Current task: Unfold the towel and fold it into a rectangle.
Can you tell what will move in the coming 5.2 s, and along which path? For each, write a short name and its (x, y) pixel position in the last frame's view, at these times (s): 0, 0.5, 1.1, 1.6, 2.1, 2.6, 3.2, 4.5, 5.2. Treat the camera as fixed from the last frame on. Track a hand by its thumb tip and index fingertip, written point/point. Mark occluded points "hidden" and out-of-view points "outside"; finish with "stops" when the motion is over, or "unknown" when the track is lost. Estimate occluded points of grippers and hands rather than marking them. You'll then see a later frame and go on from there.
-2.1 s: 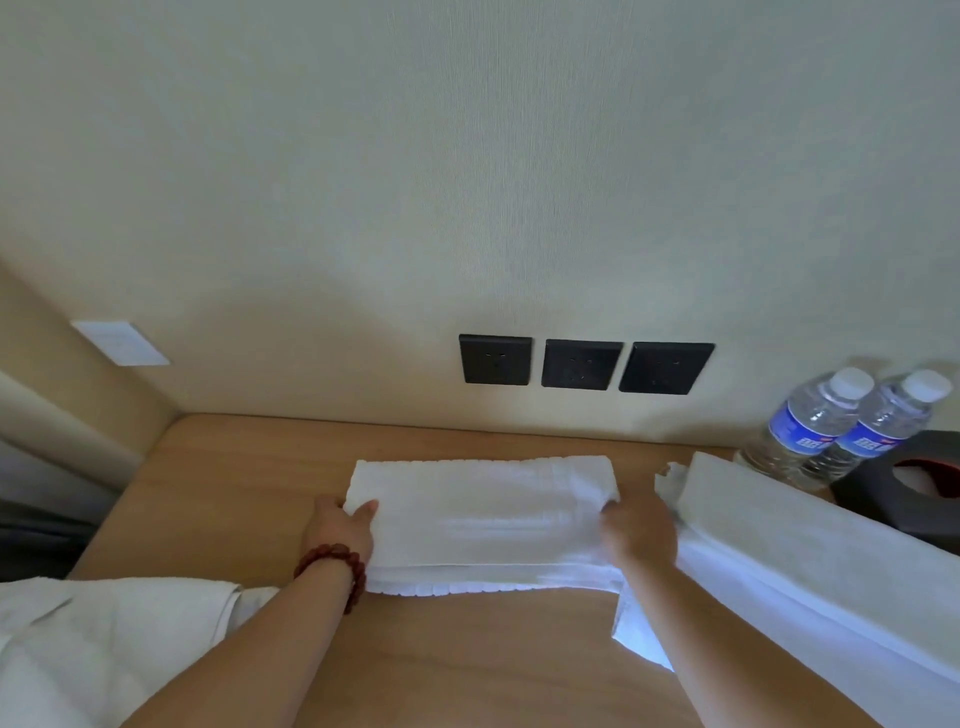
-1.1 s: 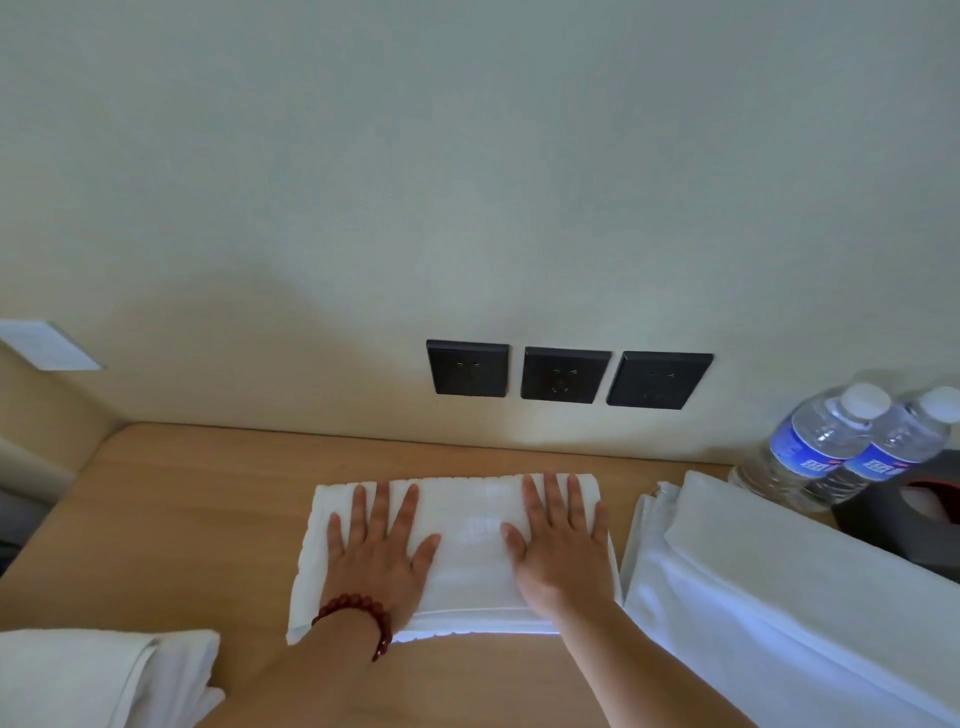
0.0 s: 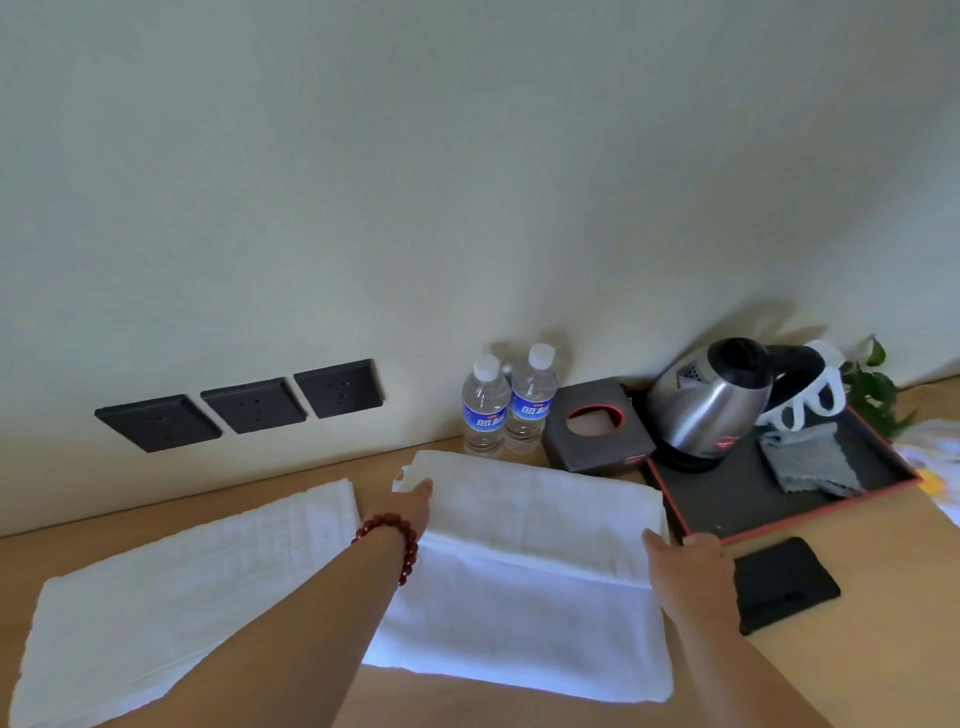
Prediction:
folded white towel with scalloped edge: (187, 600) (187, 600) (187, 600) (187, 600) (187, 600) (187, 600) (187, 600) (187, 600) (190, 669)
folded white towel: (537, 513) (537, 518) (540, 513) (533, 532) (581, 591) (591, 595) (595, 586) (191, 589) (200, 592)
left hand: (423, 477)/(402, 473) (432, 487)/(414, 496) (449, 476)/(438, 479) (422, 503)/(410, 506) (433, 497)/(415, 507) (500, 513)/(453, 519) (519, 517)/(503, 513) (55, 619)/(47, 635) (77, 618)/(71, 658)
right hand: (641, 533)/(681, 547) (636, 561)/(651, 569) (640, 549)/(654, 552) (632, 578)/(639, 578) (694, 682)/(700, 672) (677, 636)/(687, 646) (688, 629)/(703, 621) (300, 537)/(314, 534) (278, 559)/(325, 547)

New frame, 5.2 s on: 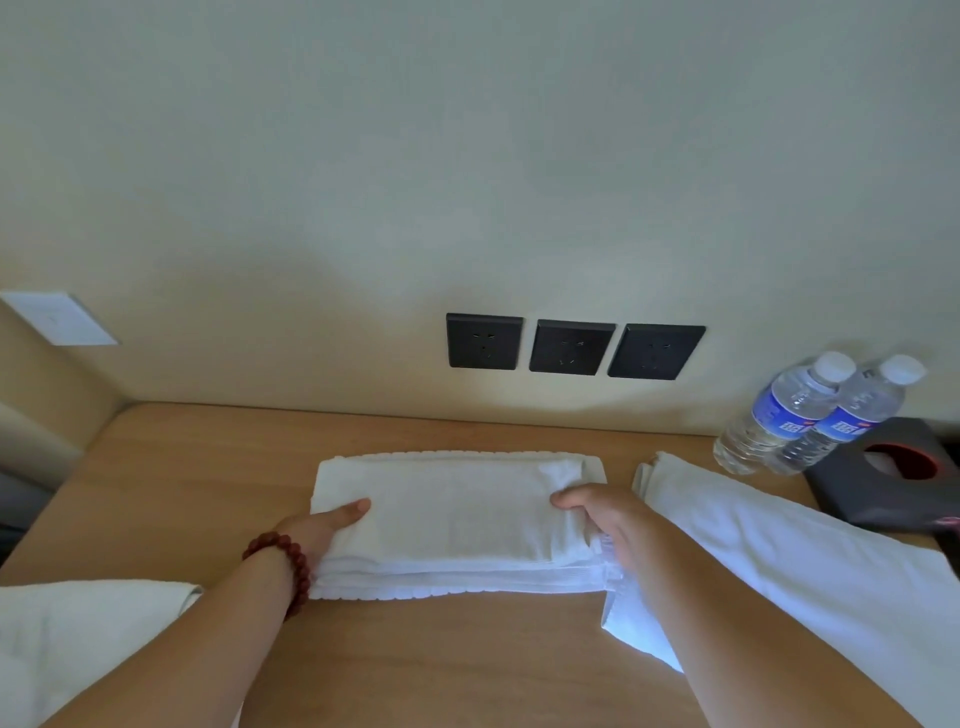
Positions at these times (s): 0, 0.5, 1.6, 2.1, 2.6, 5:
folded white towel with scalloped edge: (462, 579) (496, 559) (792, 624) (767, 623) (690, 560) (690, 560)
folded white towel: (462, 510) (490, 481) (760, 536) (744, 543) (708, 502) (708, 502)
white hand towel: (75, 638) (75, 638) hidden hidden hidden outside
left hand: (380, 498)/(346, 532) (424, 467)/(396, 454) (723, 491)/(669, 486) (706, 491)/(644, 500) (707, 484)/(653, 446) outside
right hand: (544, 503)/(572, 506) (595, 481)/(598, 490) outside (937, 585)/(948, 590) (912, 600)/(923, 520) outside

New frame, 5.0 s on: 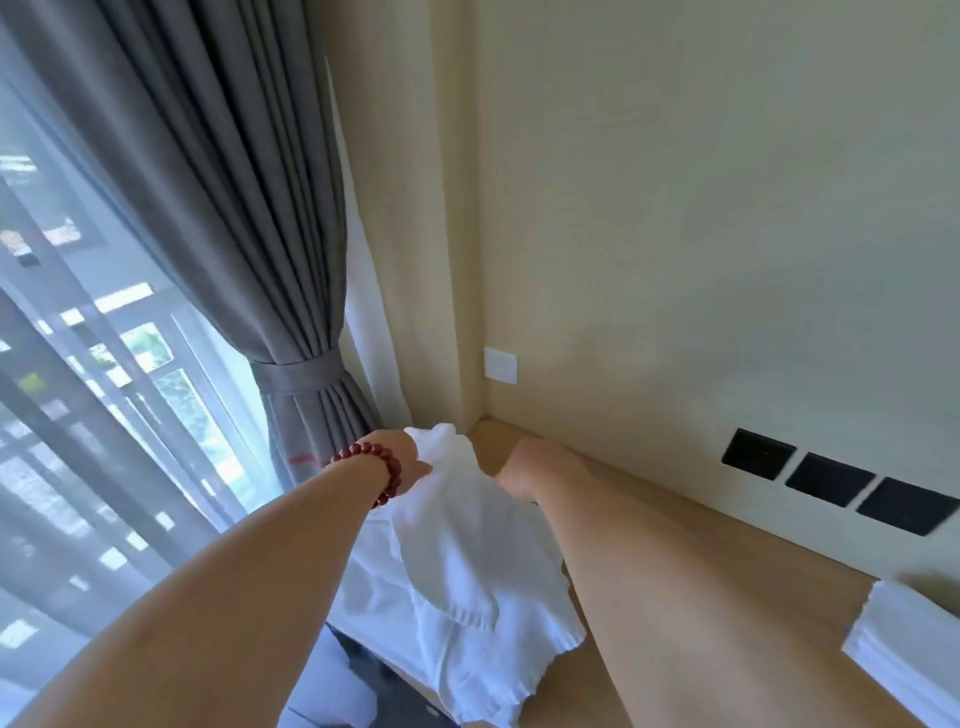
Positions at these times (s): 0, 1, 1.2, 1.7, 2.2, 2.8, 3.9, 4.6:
white hand towel: (458, 555) (452, 567) (469, 550) (587, 444) (776, 525) outside (888, 449) outside
left hand: (429, 455)/(403, 474) (444, 430)/(420, 456) (458, 394)/(446, 438) (640, 370)/(624, 374) (891, 340)/(866, 327) outside (829, 223)/(787, 250) outside
right hand: (507, 473)/(513, 477) (436, 477)/(437, 472) (470, 450)/(462, 451) (650, 336)/(647, 344) (908, 351)/(884, 344) outside outside outside

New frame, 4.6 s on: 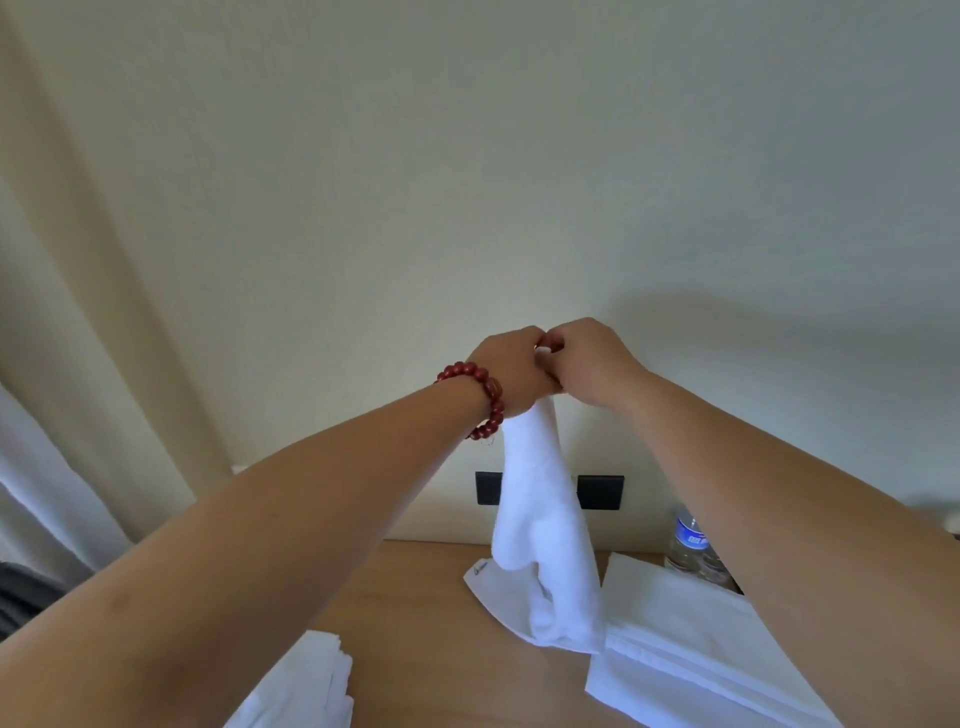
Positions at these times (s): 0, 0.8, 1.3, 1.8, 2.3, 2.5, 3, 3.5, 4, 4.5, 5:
white hand towel: (543, 525) (530, 507) (509, 468) (471, 389) (489, 419) (502, 417) (506, 387) (495, 400) (522, 485) (537, 519) (535, 537)
left hand: (563, 376)/(550, 348) (528, 338)/(496, 363) (502, 266)/(479, 298) (402, 110)/(389, 150) (468, 141)/(444, 175) (471, 137)/(450, 172) (471, 72)/(449, 111) (468, 94)/(447, 134) (521, 298)/(504, 319) (545, 384)/(536, 410) (528, 421)/(532, 399)
right hand: (539, 355)/(551, 377) (536, 341)/(536, 357) (532, 383)/(546, 411) (550, 499)/(561, 519) unknown

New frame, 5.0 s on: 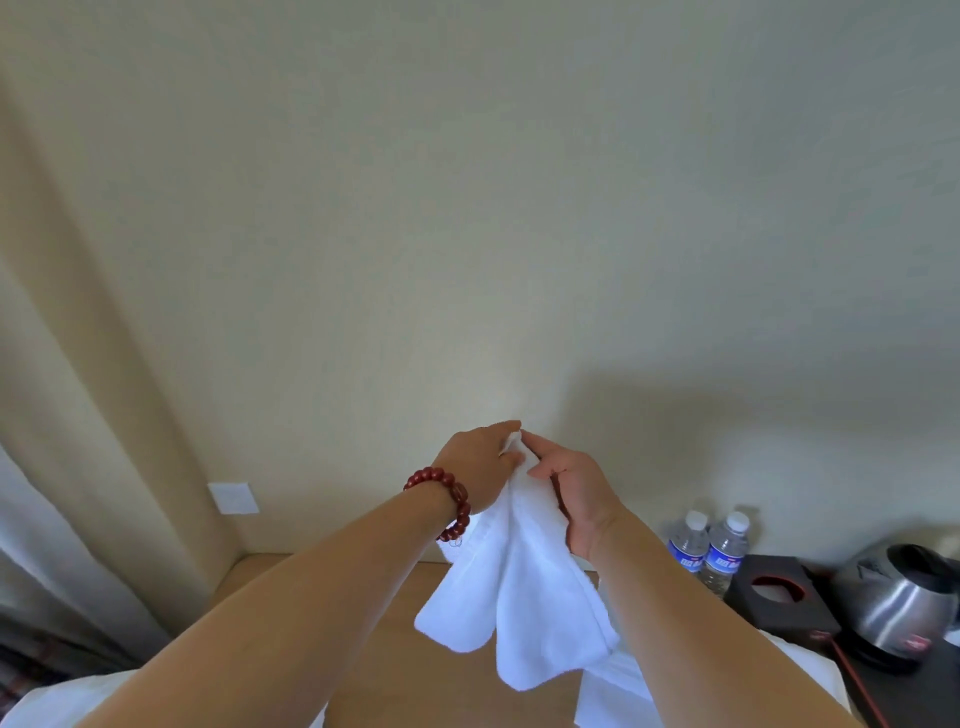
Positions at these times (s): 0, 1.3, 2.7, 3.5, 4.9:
white hand towel: (522, 570) (514, 616) (512, 641) (517, 576) (548, 597)
left hand: (516, 446)/(520, 421) (449, 424)/(438, 390) (509, 478)/(513, 476) (442, 496)/(443, 458) (497, 556)/(516, 549)
right hand: (530, 481)/(496, 440) (520, 437)/(523, 421) (518, 459)/(509, 500) (561, 437)/(551, 468) (592, 384)/(593, 420)

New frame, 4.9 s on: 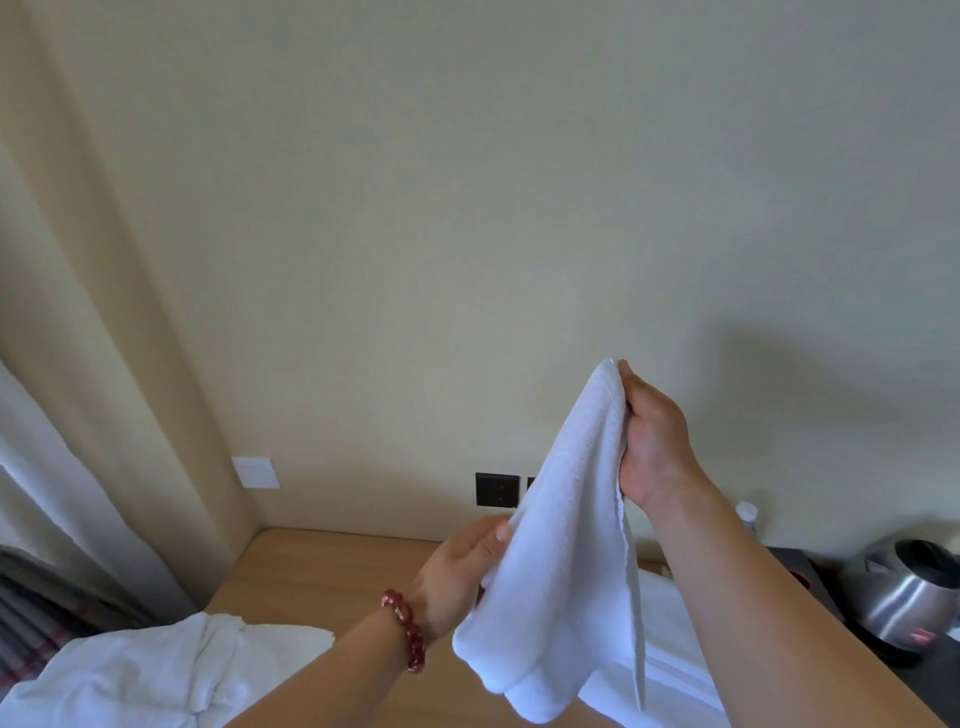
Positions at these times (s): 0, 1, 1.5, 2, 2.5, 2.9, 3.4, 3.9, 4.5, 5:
white hand towel: (562, 563) (504, 494) (511, 511) (514, 474) (497, 532) (487, 520) (498, 548) (507, 501) (485, 538) (472, 504)
left hand: (515, 523)/(532, 520) (414, 383)/(418, 388) (421, 411)/(416, 400) (432, 413)/(424, 406) (428, 400)/(397, 411) (448, 436)/(397, 432) (439, 425)/(382, 430) (431, 380)/(409, 407) (402, 351)/(390, 384) (392, 347)/(382, 379)
right hand: (610, 365)/(610, 399) (597, 437)/(624, 446) (622, 410)/(604, 407) (622, 399)/(605, 398) (633, 428)/(606, 436) (642, 465)/(623, 473) (639, 429)/(612, 429) (651, 425)/(623, 429) (637, 446)/(600, 446) (619, 457)/(614, 477)

